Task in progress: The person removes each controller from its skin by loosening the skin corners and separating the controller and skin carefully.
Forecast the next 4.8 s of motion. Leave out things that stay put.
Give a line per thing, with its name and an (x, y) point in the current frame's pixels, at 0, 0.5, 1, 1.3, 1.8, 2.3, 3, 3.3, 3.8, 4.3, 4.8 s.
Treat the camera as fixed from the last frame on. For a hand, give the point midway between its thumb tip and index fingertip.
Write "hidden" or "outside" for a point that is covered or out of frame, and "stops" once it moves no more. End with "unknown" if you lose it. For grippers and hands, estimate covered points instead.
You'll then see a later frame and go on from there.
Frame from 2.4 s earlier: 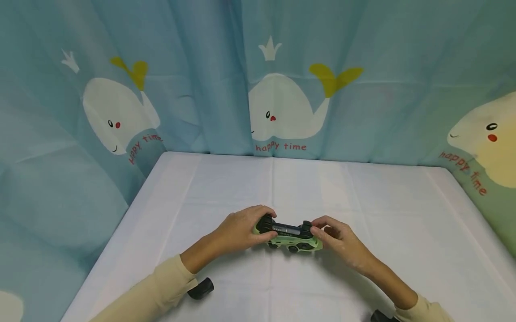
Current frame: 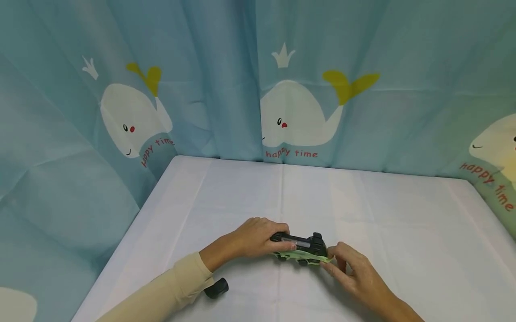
black game controller: (302, 243) (301, 241) (301, 240) (302, 237) (301, 237) (301, 238) (298, 230) (295, 225) stops
light green silicone controller skin: (303, 256) (304, 255) (301, 251) (301, 249) (300, 248) (298, 251) (294, 242) (293, 236) stops
left hand: (291, 246) (291, 245) (291, 242) (292, 241) (292, 239) (292, 238) (290, 231) (290, 226) (293, 236) stops
right hand: (322, 265) (327, 262) (327, 261) (330, 261) (327, 254) (327, 262) (309, 244) (300, 238) (299, 228) stops

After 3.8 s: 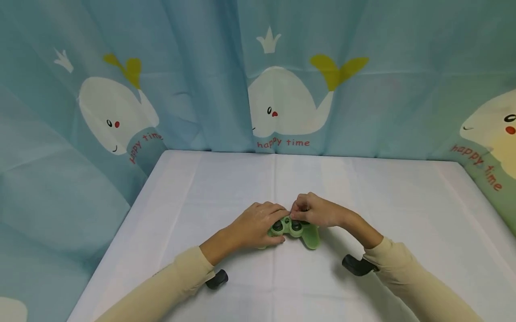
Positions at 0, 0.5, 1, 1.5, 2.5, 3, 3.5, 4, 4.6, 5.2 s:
black game controller: (287, 220) (287, 219) (287, 220) (290, 215) (276, 221) (272, 214) (279, 214) (284, 213) stops
light green silicone controller skin: (289, 227) (288, 227) (289, 226) (286, 227) (272, 228) (271, 223) (272, 228) (285, 224) stops
left hand: (286, 227) (288, 229) (288, 231) (287, 228) (280, 228) (280, 225) (276, 223) (265, 231) (265, 230) (259, 235)
right hand: (291, 219) (291, 217) (293, 218) (296, 227) (278, 218) (275, 223) (286, 226) (308, 231) (310, 231) (309, 236)

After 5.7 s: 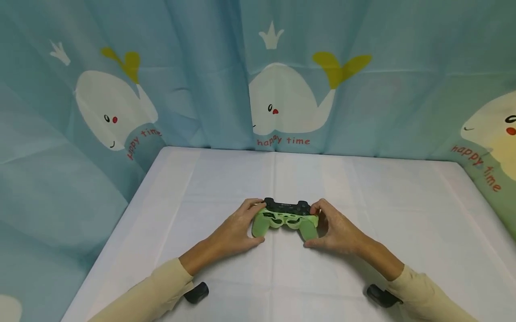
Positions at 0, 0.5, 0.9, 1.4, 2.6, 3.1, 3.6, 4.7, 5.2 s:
left hand: (264, 221) (261, 227) (261, 229) (263, 232) (257, 233) (257, 228) (259, 227) (260, 229) (256, 229)

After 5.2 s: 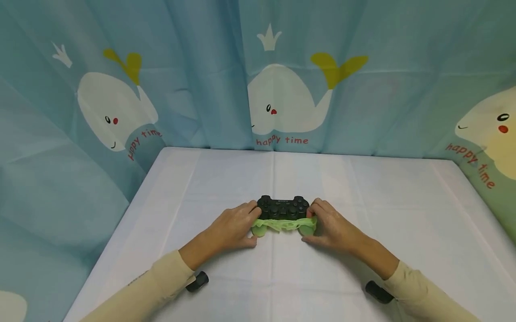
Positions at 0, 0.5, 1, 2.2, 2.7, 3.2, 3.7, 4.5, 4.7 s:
black game controller: (283, 208) (283, 209) (283, 209) (282, 205) (282, 203) (283, 205) (294, 190) (285, 211) (283, 210)
light green silicone controller skin: (284, 224) (285, 226) (285, 227) (285, 221) (290, 216) (288, 221) (292, 222) (293, 239) (293, 241)
left hand: (256, 227) (257, 230) (256, 232) (255, 228) (257, 230) (256, 230) (269, 237) (280, 223) (276, 213)
right hand: (307, 230) (308, 229) (308, 230) (309, 225) (308, 216) (310, 225) (305, 224) (303, 232) (302, 232)

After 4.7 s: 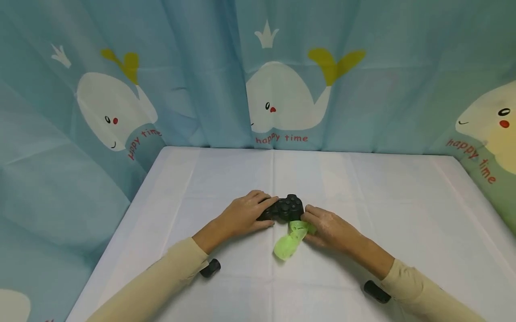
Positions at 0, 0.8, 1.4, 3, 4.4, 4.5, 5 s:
black game controller: (282, 208) (277, 194) (279, 204) stops
light green silicone controller skin: (293, 239) (290, 239) (299, 214) (287, 254) (284, 234) (284, 233) (284, 228)
left hand: (276, 211) (273, 201) (291, 220) (264, 252) (277, 212) (276, 215) (276, 230)
right hand: (302, 230) (306, 235) (309, 216) (310, 253) (296, 240) (296, 239) (290, 238)

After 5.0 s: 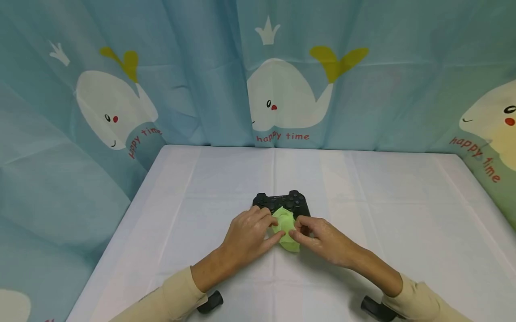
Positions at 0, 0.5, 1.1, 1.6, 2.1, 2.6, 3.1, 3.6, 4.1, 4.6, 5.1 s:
light green silicone controller skin: (285, 227) (287, 233) (283, 232) (282, 234) (283, 234) (276, 238) (281, 238) (283, 236) (282, 246) (281, 243) (280, 241)
left hand: (278, 230) (277, 230) (270, 230) (275, 224) (268, 225) (275, 230) (276, 239) (280, 228) (281, 230) (279, 226) (276, 225)
right hand: (292, 238) (299, 242) (294, 242) (293, 248) (297, 251) (291, 257) (292, 232) (294, 236) (298, 238) (296, 235) (304, 236)

